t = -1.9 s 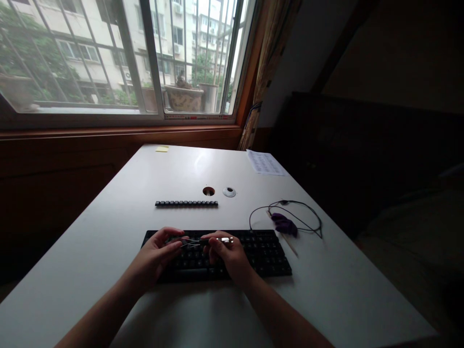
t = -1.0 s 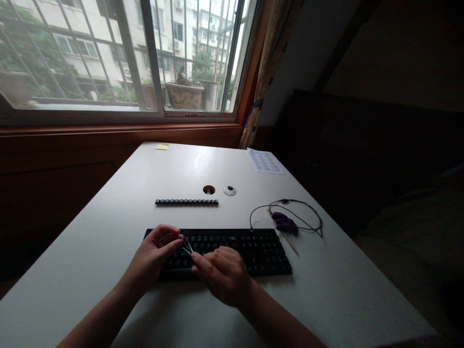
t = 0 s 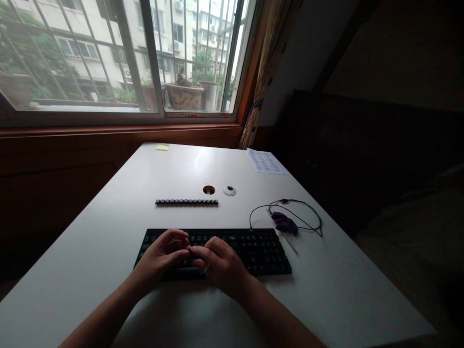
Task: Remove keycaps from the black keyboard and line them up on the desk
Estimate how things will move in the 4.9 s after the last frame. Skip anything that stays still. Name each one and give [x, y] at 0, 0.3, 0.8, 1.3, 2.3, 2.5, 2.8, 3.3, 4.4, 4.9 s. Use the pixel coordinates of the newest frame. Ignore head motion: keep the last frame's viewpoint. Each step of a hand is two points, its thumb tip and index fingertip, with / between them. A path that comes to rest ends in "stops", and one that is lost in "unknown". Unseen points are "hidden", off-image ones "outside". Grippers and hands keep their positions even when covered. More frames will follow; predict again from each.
wire keycap puller with black handle: [204, 265] [205, 268] [207, 267] hidden hidden hidden hidden hidden hidden [258, 214]
black keycap: [189, 249] [190, 251] [192, 249] [225, 206] [223, 201] stops
left hand: [188, 252]/[187, 239] [189, 254]/[190, 238] [188, 251]/[191, 236] [176, 243]/[181, 239] [169, 237]/[173, 231] stops
right hand: [196, 262]/[191, 250] [198, 260]/[191, 252] [200, 255]/[194, 248] [229, 208]/[227, 203] [226, 205]/[225, 201] [224, 204]/[223, 200] [223, 204]/[222, 200] [223, 205]/[222, 201] [224, 205]/[224, 200] [261, 201]/[256, 211]

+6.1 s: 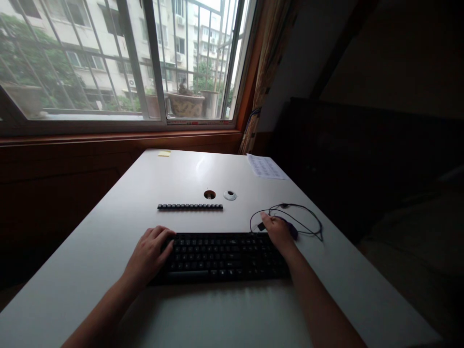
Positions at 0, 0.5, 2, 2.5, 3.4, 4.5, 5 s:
wire keycap puller with black handle: [262, 226] [261, 227] [210, 247] [214, 243] [219, 250] hidden hidden
black keycap: hidden [249, 233] [191, 256] [188, 250] [188, 246] [197, 250] [224, 218]
left hand: [173, 242]/[176, 237] [173, 242]/[176, 238] [191, 262]/[191, 255] [183, 255]/[184, 245] [186, 252]/[190, 244] [191, 257]/[196, 248] [183, 251]/[185, 247]
right hand: [263, 213]/[268, 230] [261, 213]/[267, 231] [215, 229]/[217, 252] [220, 228]/[222, 248] [209, 242]/[207, 246] [199, 255]/[198, 249] [226, 221]/[227, 220]

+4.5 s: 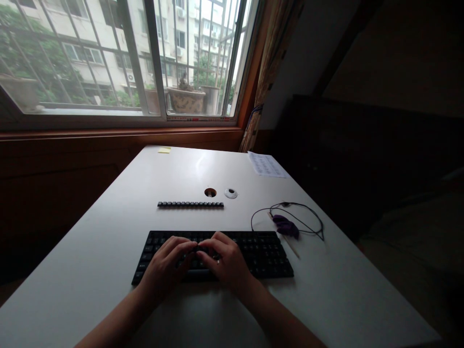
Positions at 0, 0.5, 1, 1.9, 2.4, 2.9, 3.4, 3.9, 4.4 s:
black keycap: [197, 248] [225, 216] [230, 206] [227, 204] [227, 204] [226, 205] hidden hidden hidden
left hand: [191, 255]/[197, 246] [183, 249]/[186, 245] [183, 248]/[189, 243] [184, 250]/[191, 244] [184, 250]/[191, 245] stops
right hand: [200, 254]/[199, 247] [227, 219]/[227, 218] [231, 207]/[231, 206] [228, 207]/[226, 205] [228, 207]/[226, 205] [227, 208]/[225, 203] [217, 208]/[216, 202] [211, 210]/[210, 203] [210, 210]/[208, 203]

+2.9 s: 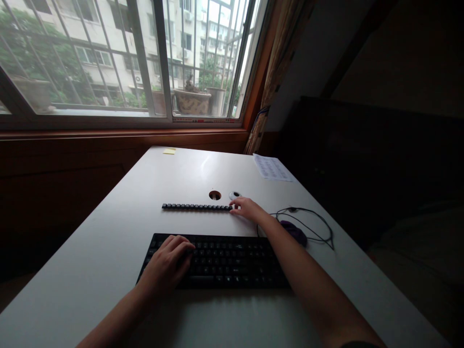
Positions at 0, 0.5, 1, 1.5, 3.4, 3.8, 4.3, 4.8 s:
wire keycap puller with black handle: hidden hidden hidden hidden [303, 241] [313, 248] [317, 250] [313, 247]
left hand: [189, 255]/[195, 252] [188, 255]/[196, 252] [189, 255]/[196, 253] [189, 255]/[196, 253] [159, 227]/[161, 226] [146, 224]/[147, 223] [153, 230]/[153, 230] [154, 237]/[156, 233]
right hand: [232, 212]/[229, 207] [221, 212]/[220, 205] [215, 213]/[214, 206] [214, 213]/[212, 206] [308, 233]/[301, 238] [326, 241]/[316, 245] [335, 242]/[319, 244] [328, 240]/[313, 243]

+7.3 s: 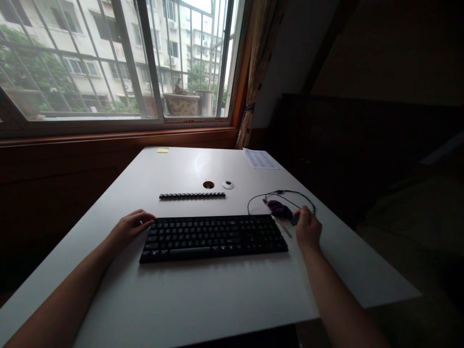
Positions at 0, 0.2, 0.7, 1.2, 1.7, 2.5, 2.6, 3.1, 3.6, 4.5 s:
wire keycap puller with black handle: [295, 218] [295, 217] [295, 220] [295, 219] [299, 223] [244, 214] [216, 211] [163, 213] [160, 217] [160, 220]
right hand: [305, 208]/[294, 217] [305, 208]/[294, 216] [304, 209]/[294, 217] [304, 210]/[294, 216] [313, 213]/[300, 218] [247, 197]/[245, 209] [215, 196]/[219, 209] [150, 205]/[164, 214] [148, 211]/[163, 220] [150, 216]/[162, 224]

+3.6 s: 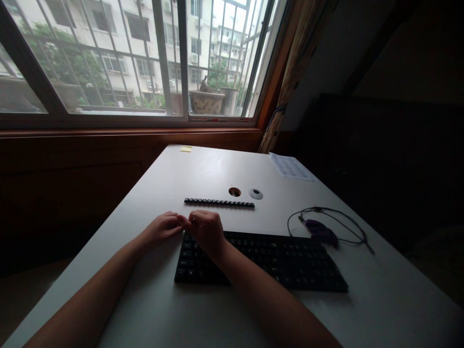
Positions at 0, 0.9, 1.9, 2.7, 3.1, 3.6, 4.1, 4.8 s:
wire keycap puller with black handle: [191, 226] [190, 230] [193, 223] [193, 222] [196, 221] [185, 234] [196, 221] [198, 220]
right hand: [179, 219]/[193, 229] [180, 225]/[191, 234] [188, 215]/[197, 229] [187, 213]/[195, 228] [192, 208]/[195, 225] [177, 228]/[186, 234] [194, 207]/[196, 223] [197, 204]/[196, 220]

